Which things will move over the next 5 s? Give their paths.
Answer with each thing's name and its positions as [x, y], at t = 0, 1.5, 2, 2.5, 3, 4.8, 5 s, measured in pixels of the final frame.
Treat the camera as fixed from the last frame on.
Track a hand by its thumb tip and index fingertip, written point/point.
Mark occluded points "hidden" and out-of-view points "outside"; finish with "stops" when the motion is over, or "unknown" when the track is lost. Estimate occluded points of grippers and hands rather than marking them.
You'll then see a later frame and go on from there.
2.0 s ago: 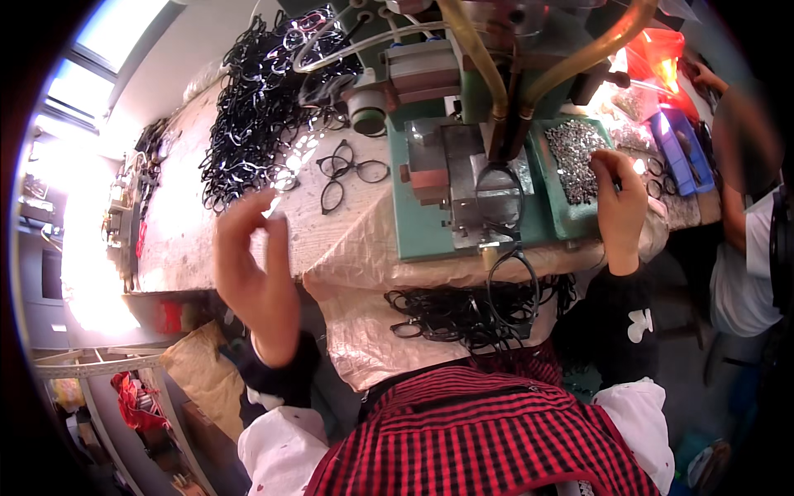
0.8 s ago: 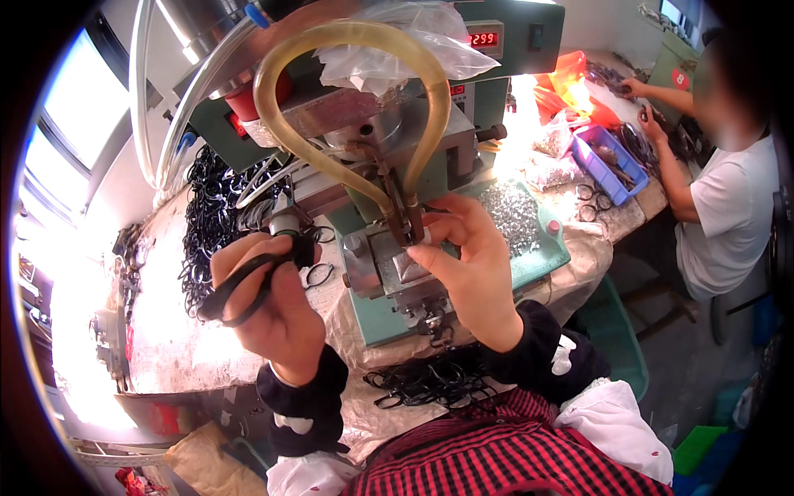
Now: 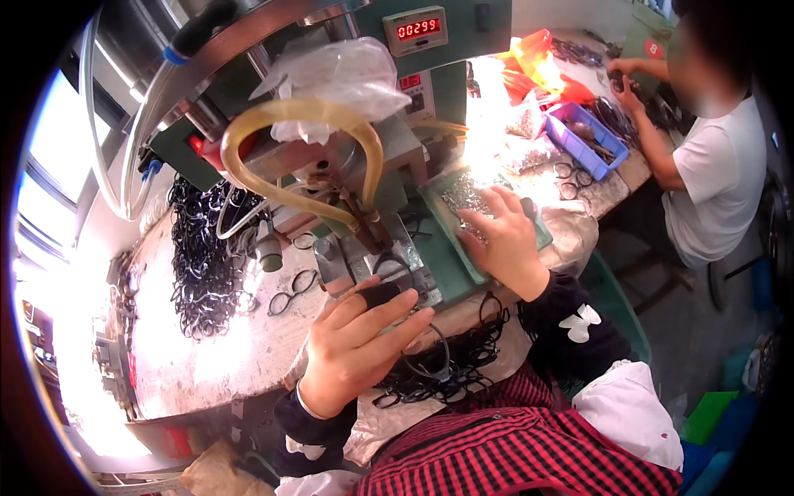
black eyeglass frame: hidden [272, 305] [353, 342] [426, 322] [453, 302] hidden hidden
black eyeglass frame: hidden hidden hidden [282, 302] [282, 302] [415, 323] [415, 322]
left hand: [407, 327]/[426, 316] [253, 297]/[263, 289] [346, 328]/[345, 319] [416, 322]/[425, 313] [210, 335]/[208, 329] [411, 328]/[425, 317] [413, 326]/[423, 316]
right hand: [474, 228]/[473, 218] [410, 244]/[408, 214] [454, 235]/[448, 213] [463, 197]/[466, 196] [519, 199]/[516, 191] [484, 221]/[485, 209] [461, 213]/[461, 207]

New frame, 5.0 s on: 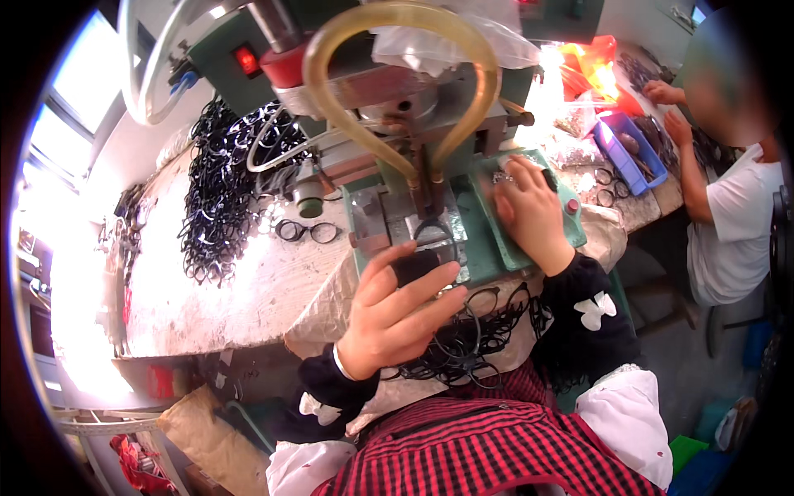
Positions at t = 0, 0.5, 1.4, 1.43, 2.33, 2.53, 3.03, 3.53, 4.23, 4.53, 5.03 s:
black eyeglass frame: [306, 231] [306, 231] [306, 231] [308, 242] [286, 247] [445, 298] [451, 291] [450, 289] [450, 289] hidden hidden
black eyeglass frame: hidden hidden hidden hidden hidden hidden hidden hidden [288, 237] [234, 241] [449, 295]
left hand: [442, 302]/[457, 293] [272, 229]/[270, 213] [297, 242]/[298, 240] [290, 241]/[292, 237] [294, 255]/[306, 230] [436, 300]/[454, 296] [423, 310]/[419, 291] [315, 237]/[310, 230] [287, 238]/[287, 235] [231, 248]/[236, 235] [436, 305]/[455, 299]
right hand: [503, 195]/[505, 188] [530, 191]/[529, 181] [452, 211]/[462, 178] [449, 211]/[459, 178] [453, 230]/[454, 178] [510, 210]/[510, 195] [505, 179]/[506, 172] [523, 183]/[522, 172] [454, 212]/[460, 187] [429, 214]/[442, 168] [526, 204]/[528, 194]

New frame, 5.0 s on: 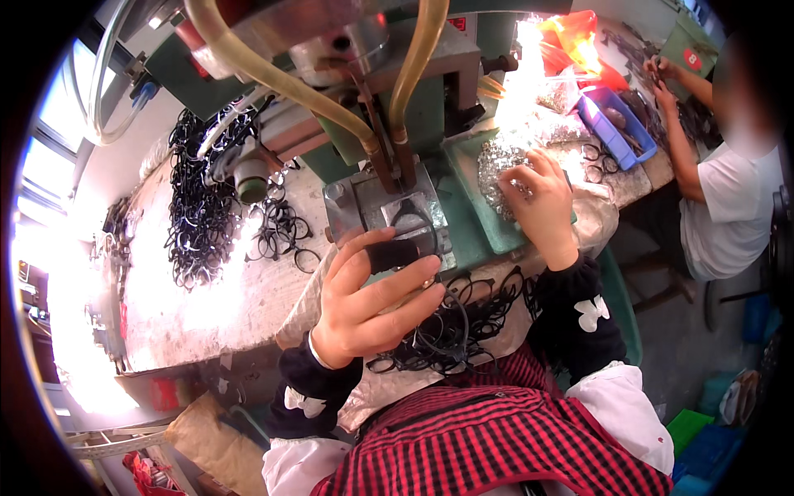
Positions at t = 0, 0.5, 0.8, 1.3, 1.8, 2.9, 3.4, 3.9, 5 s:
black eyeglass frame: hidden hidden hidden [254, 205] [223, 267] [429, 281] [429, 281] [429, 281] hidden
black eyeglass frame: hidden hidden hidden hidden hidden hidden hidden [224, 227] [429, 288]
left hand: [420, 298]/[438, 290] outside [265, 332]/[275, 333] [259, 208]/[257, 197] [218, 273]/[210, 236] [326, 311]/[322, 297] [262, 236]/[259, 233] [225, 224]/[219, 209] [412, 302]/[447, 284]
right hand: [510, 186]/[511, 176] [512, 177]/[513, 170] [507, 176]/[505, 167] [522, 207]/[518, 198] [415, 202]/[427, 150] [513, 180]/[514, 175] [518, 184]/[518, 175] [447, 198]/[446, 178] [511, 187]/[518, 185]

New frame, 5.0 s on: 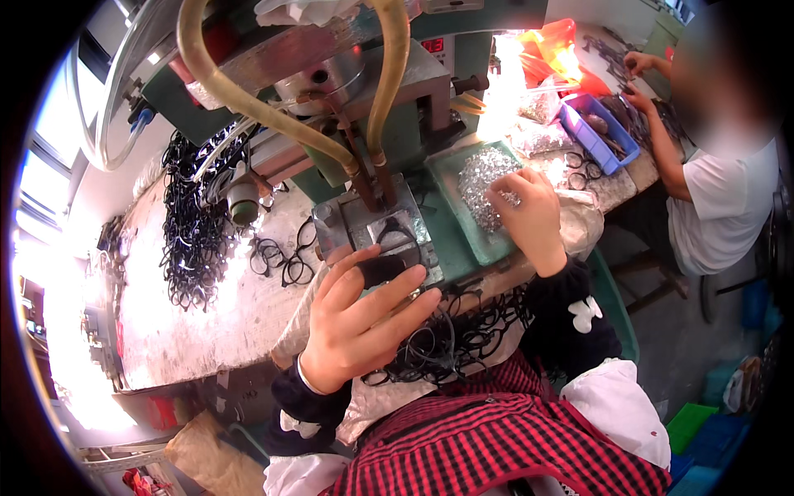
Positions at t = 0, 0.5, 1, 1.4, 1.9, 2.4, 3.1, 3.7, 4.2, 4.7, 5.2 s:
black eyeglass frame: hidden hidden hidden [232, 249] [206, 337] [415, 295] [416, 289] [416, 289] hidden hidden hidden
black eyeglass frame: hidden hidden hidden hidden hidden hidden hidden [267, 268] [225, 228] [417, 293] [412, 293]
left hand: [402, 313]/[433, 294] [305, 329]/[300, 318] [242, 247]/[245, 235] [226, 248]/[224, 233] [201, 381]/[195, 328] [410, 302]/[433, 295] [247, 260]/[246, 255] [252, 245]/[256, 248] [208, 269]/[203, 225] [413, 302]/[432, 297] [373, 451]/[367, 469]
right hand: [494, 197]/[501, 195] [521, 178]/[514, 171] [495, 200]/[492, 191] [462, 223]/[460, 208] [393, 220]/[400, 171] [490, 197]/[492, 190] [495, 177]/[493, 170] [458, 209]/[454, 196] [398, 220]/[404, 167] [495, 199]/[498, 187] [494, 180]/[489, 173]

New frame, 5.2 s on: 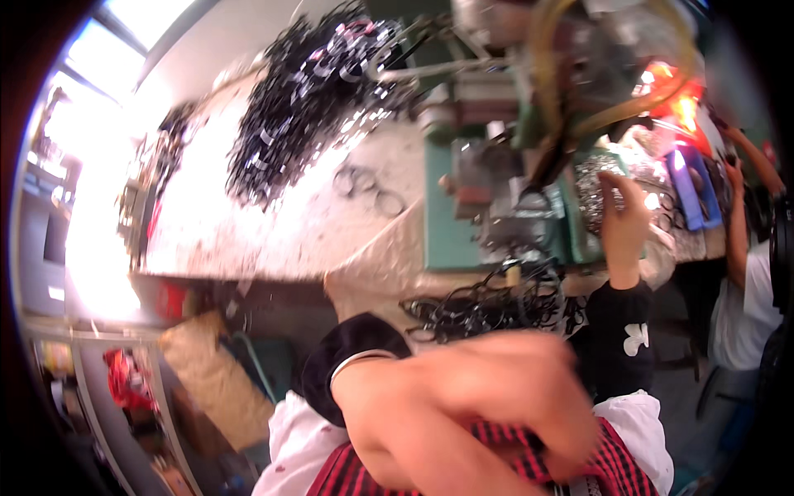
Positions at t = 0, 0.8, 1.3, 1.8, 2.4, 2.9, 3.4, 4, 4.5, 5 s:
black eyeglass frame: hidden hidden [318, 162] [534, 265] [541, 259] [541, 259] [541, 259] hidden hidden hidden
black eyeglass frame: hidden hidden hidden [347, 166] [347, 166] [348, 171] [350, 177] [514, 253] [542, 260] [534, 267]
left hand: [494, 420]/[509, 440] [341, 174]/[347, 156] [314, 156]/[313, 156] [519, 277]/[558, 275] outside [366, 168]/[362, 167] [344, 162]/[344, 167] [484, 259]/[502, 243] [515, 271]/[546, 267] [321, 205]/[318, 194]
right hand: [606, 186]/[604, 178] [602, 217]/[601, 206] [538, 184]/[560, 136] [592, 202]/[601, 188] [617, 193]/[616, 184] [603, 206]/[604, 199] [554, 183]/[568, 161] [581, 224]/[593, 196] [601, 199]/[605, 197] [611, 187]/[611, 181]

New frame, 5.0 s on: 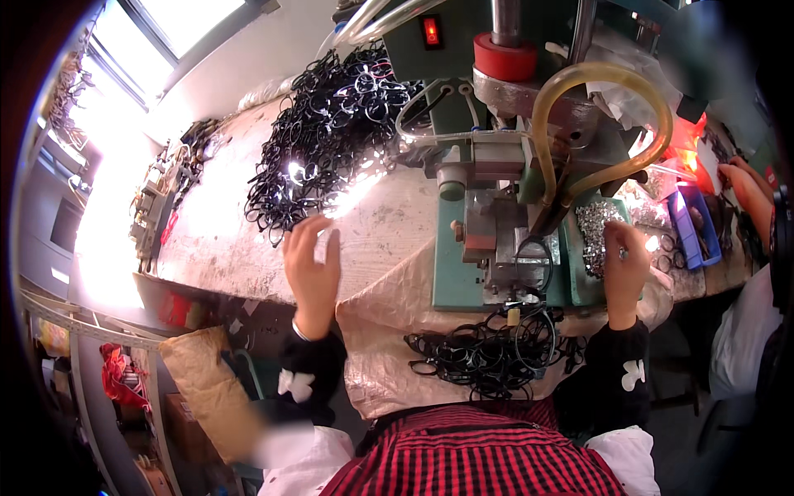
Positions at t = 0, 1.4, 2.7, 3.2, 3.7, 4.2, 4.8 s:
black eyeglass frame: hidden [387, 190] [537, 302] [537, 302] [537, 302] hidden hidden
black eyeglass frame: hidden hidden hidden hidden [381, 225] [523, 315] [525, 307]
left hand: [340, 237]/[338, 226] [379, 161]/[416, 181] [302, 210]/[285, 217] [370, 219]/[357, 206] [365, 226]/[374, 214] [509, 318]/[531, 311] [517, 312]/[543, 308]
right hand: [612, 232]/[613, 227] [542, 240]/[559, 199] [608, 233]/[608, 225] [626, 289]/[628, 280] [546, 231]/[569, 195] [597, 285]/[608, 263] [590, 235]/[592, 227]

